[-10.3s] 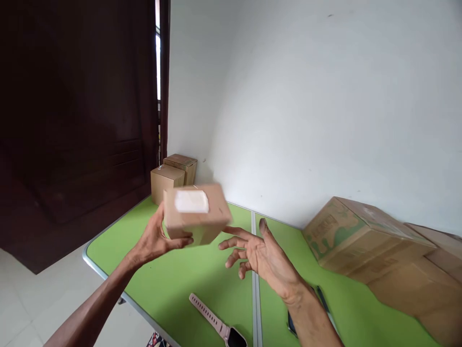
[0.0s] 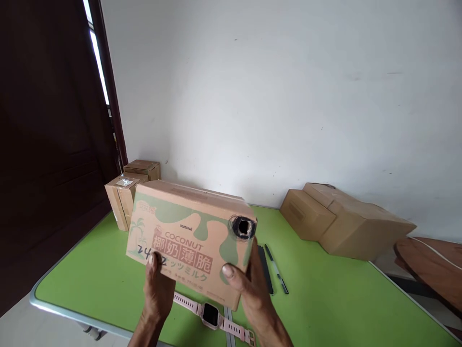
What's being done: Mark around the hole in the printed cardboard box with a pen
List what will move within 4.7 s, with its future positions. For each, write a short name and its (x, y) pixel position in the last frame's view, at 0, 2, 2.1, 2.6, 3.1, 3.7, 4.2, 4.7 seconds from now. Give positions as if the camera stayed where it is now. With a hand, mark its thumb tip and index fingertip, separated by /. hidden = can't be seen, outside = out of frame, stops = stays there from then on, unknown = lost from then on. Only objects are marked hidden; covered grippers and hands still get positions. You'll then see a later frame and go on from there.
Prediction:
printed coconut cardboard box: (192, 241) (209, 324) (208, 324) (213, 326) (215, 315) (202, 245) (223, 238) (224, 234)
black pen: (276, 268) (276, 268) (276, 268) (276, 268) (276, 268) (276, 268) (286, 254) (237, 182)
right hand: (226, 265)/(240, 219) (209, 286)/(222, 270) (210, 291)/(225, 268) (211, 286)/(224, 277) (232, 268)/(236, 252) (280, 266)/(280, 268) (288, 255)/(286, 256) (279, 215)/(262, 212)

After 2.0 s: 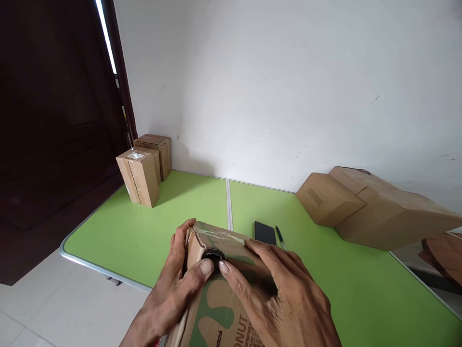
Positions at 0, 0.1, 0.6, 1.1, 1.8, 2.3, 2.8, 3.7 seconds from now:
printed coconut cardboard box: (222, 294) (221, 293) (224, 295) (226, 285) (214, 221) (236, 215) (237, 212) (237, 208)
black pen: (279, 234) (279, 234) (279, 234) (279, 234) (279, 234) (304, 235) (263, 147) (228, 137)
right hand: (224, 260)/(237, 246) (225, 265)/(240, 245) (225, 261)/(238, 252) (249, 246)/(251, 230) (290, 246)/(290, 248) (301, 237)/(297, 237) (305, 196)/(285, 192) (248, 194)/(245, 188)

